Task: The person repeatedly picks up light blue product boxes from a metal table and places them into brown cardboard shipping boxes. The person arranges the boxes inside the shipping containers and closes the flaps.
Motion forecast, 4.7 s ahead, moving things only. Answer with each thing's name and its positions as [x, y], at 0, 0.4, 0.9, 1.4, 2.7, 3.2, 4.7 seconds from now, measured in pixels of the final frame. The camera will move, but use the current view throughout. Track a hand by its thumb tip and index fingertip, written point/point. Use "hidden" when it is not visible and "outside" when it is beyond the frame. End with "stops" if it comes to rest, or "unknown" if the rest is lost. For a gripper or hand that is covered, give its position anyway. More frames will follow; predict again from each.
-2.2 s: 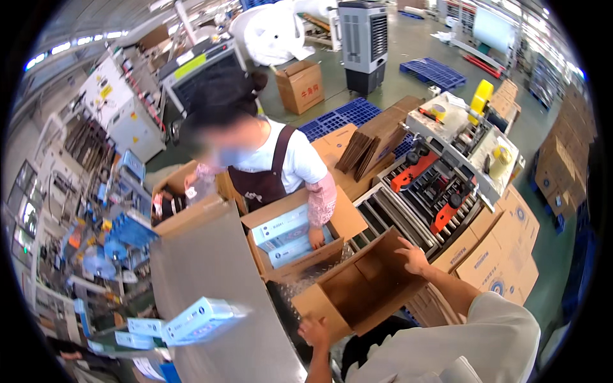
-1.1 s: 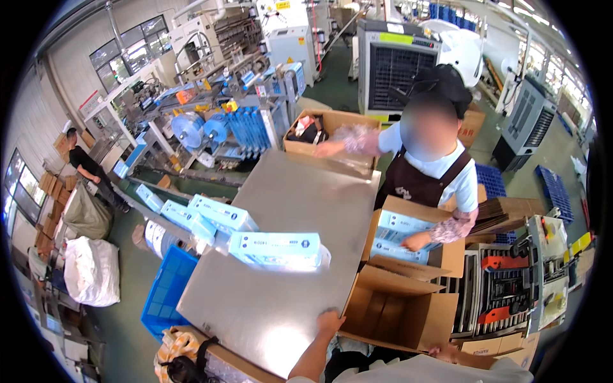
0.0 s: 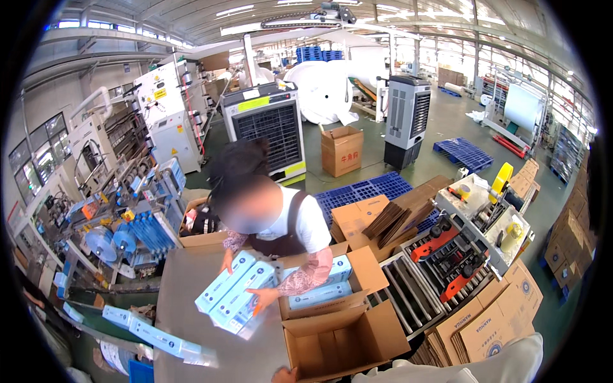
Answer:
light blue product box: [161, 339] [161, 339] [164, 345] [209, 360] [318, 368] stops
light blue product box: [117, 317] [117, 317] [117, 317] [117, 317] [169, 320] [222, 339] hidden
light blue product box: [74, 312] [74, 312] [74, 312] [74, 312] [74, 312] [74, 312] [195, 349]
left hand: [297, 368]/[289, 372] [301, 369]/[293, 371] [317, 362]/[314, 367] [316, 364]/[312, 368] [319, 369]/[317, 370] [316, 369]/[314, 371] [300, 381]/[293, 377]
right hand: [422, 355]/[420, 353] [349, 354]/[343, 351] [195, 352]/[179, 331] [250, 363]/[223, 344] [196, 314]/[175, 302] [264, 346]/[238, 327] [248, 367]/[219, 351]

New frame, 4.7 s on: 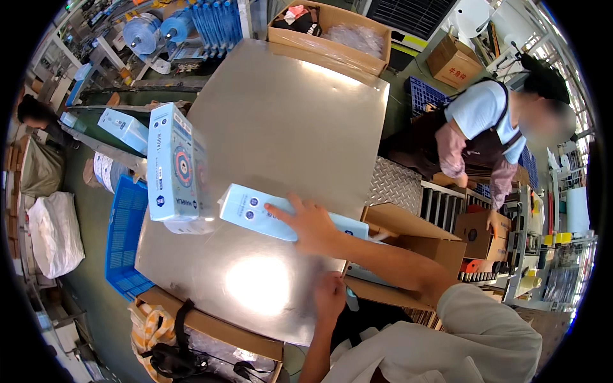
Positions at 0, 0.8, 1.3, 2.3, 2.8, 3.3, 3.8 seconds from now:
light blue product box: [369, 276] [382, 275] [380, 274] [380, 274] [380, 274] hidden hidden
light blue product box: [287, 219] [392, 229] [394, 240] [394, 240] [394, 240] hidden hidden
light blue product box: [174, 165] [174, 165] [174, 165] [174, 165] [243, 214] [239, 305] [238, 307]
light blue product box: [125, 130] [125, 130] [125, 130] [125, 130] [125, 130] [236, 266] [251, 269]
light blue product box: [69, 120] [69, 120] [69, 120] [69, 120] [69, 120] [69, 120] [255, 193]
left hand: [341, 281]/[336, 272] [366, 277]/[368, 268] [238, 352]/[226, 353] [355, 274]/[346, 251] [250, 251]/[222, 215] [286, 317]/[242, 330] [286, 315]/[246, 324]
right hand: [297, 240]/[271, 205] [378, 246]/[369, 227] [396, 253]/[390, 246] [391, 253]/[389, 238] [238, 166]/[226, 141] [275, 283]/[251, 254] [256, 222]/[231, 183]

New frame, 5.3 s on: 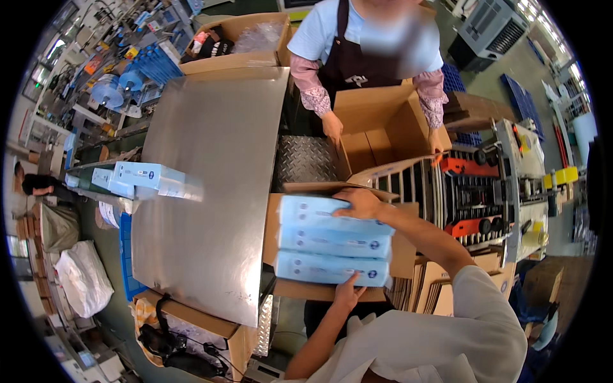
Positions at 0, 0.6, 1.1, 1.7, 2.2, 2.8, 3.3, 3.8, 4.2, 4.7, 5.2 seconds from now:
brown cardboard shipping box: [340, 244] [340, 244] [345, 233] [416, 212] [429, 210] [449, 207] [476, 192] [491, 206] [491, 206] [491, 206] hidden
brown cardboard shipping box: [465, 297] [465, 297] [465, 297] [465, 297] [465, 297] [465, 297] [465, 297] [463, 322] [461, 325] [427, 323] [378, 257]
light blue product box: [330, 269] [328, 262] [340, 258] [340, 258] hidden hidden hidden hidden hidden hidden hidden
left hand: [359, 276]/[352, 274] [309, 257]/[305, 219] [265, 228]/[266, 227] [371, 222]/[373, 215] [372, 228]/[351, 209] [389, 223]/[382, 218] [427, 182]/[412, 176] [357, 260]/[357, 260] [334, 285]/[339, 275] [335, 272]/[333, 255] [319, 290]/[312, 275]
right hand: [341, 219]/[335, 199] [351, 256]/[349, 230] [408, 238]/[410, 239] [427, 259]/[418, 234] [425, 205]/[428, 186] [436, 220]/[431, 206] [457, 207]/[463, 195] [401, 312]/[420, 301] [399, 327]/[409, 313] [480, 338]/[483, 338] [383, 217]/[402, 199]

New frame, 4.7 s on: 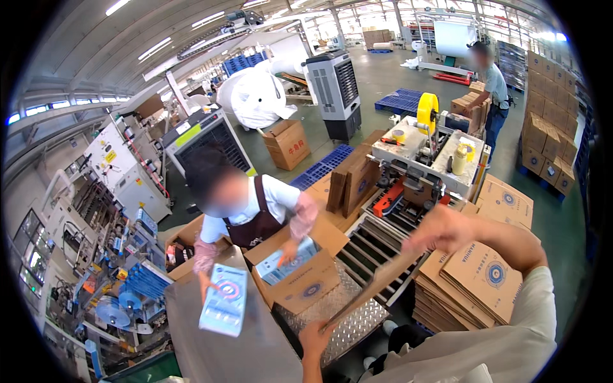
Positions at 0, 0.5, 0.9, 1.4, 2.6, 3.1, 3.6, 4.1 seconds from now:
brown cardboard shipping box: [375, 285] [352, 294] [333, 308] [344, 296] [345, 298] [345, 289] [328, 305] [348, 306]
left hand: [340, 325]/[333, 319] [346, 346]/[337, 343] [294, 370]/[287, 370] [341, 335]/[323, 319] [306, 331]/[303, 332] [305, 348]/[310, 346] [314, 348]/[320, 343] [332, 356]/[312, 356]
right hand: [426, 252]/[405, 250] [345, 276]/[353, 257] [358, 284]/[353, 274] [379, 319]/[382, 319] [403, 253]/[403, 254] [404, 270]/[408, 263] [338, 362]/[331, 355] [405, 275]/[392, 271]

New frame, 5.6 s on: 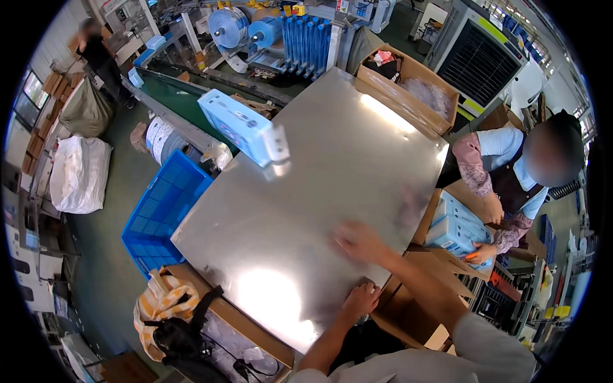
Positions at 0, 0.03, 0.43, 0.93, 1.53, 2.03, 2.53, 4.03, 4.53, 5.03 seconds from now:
light blue product box: [238, 126] [238, 126] [301, 179] [381, 258] [390, 312] stops
light blue product box: [135, 78] [135, 78] [135, 78] [135, 78] [135, 78] [277, 152] [342, 235] [405, 295] stops
light blue product box: hidden hidden hidden hidden hidden [146, 97] [146, 97] [286, 171] [359, 254] [431, 285]
small clear plastic packet: hidden hidden hidden hidden hidden hidden hidden [246, 357] [289, 337] [387, 329]
left hand: [377, 299]/[376, 289] [378, 298]/[377, 289] [381, 296]/[379, 289] [371, 298]/[367, 291] [369, 300]/[363, 293] [382, 297]/[376, 294] [381, 299]/[376, 296] [254, 353]/[242, 350] [288, 341]/[286, 343] [387, 327]/[380, 324]
right hand: [340, 240]/[337, 231] [325, 225]/[324, 211] [330, 207]/[318, 173] [405, 289]/[415, 260] [382, 313]/[377, 299] [298, 168]/[292, 139] [362, 243]/[356, 205] [314, 173]/[310, 136] [390, 264]/[384, 226] [421, 302]/[424, 283]

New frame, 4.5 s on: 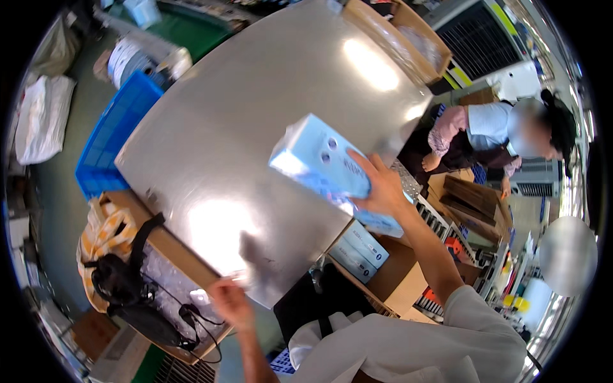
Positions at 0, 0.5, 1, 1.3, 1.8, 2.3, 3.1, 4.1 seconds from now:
light blue product box: [330, 172] [398, 237] [378, 227] [373, 228] [384, 239] stops
light blue product box: [142, 11] [142, 11] [142, 11] [142, 11] [268, 59] [225, 214] [253, 216] [399, 281]
light blue product box: hidden hidden outside outside outside outside [256, 171] [376, 259]
small clear plastic packet: [238, 279] [347, 279] [344, 267] [320, 259] [276, 243] hidden hidden hidden
left hand: [236, 284]/[234, 287] [346, 277]/[339, 272] [344, 264]/[336, 262] [349, 246]/[343, 237] [273, 256]/[272, 253] [252, 232]/[215, 225] [239, 216]/[241, 210] [379, 268]/[382, 263]
right hand: [358, 202]/[358, 155] [382, 255]/[388, 234] [363, 237]/[368, 219] [374, 251]/[375, 244] [293, 107]/[296, 74] [258, 217]/[245, 184] [258, 168]/[257, 136] [381, 252]/[378, 249]

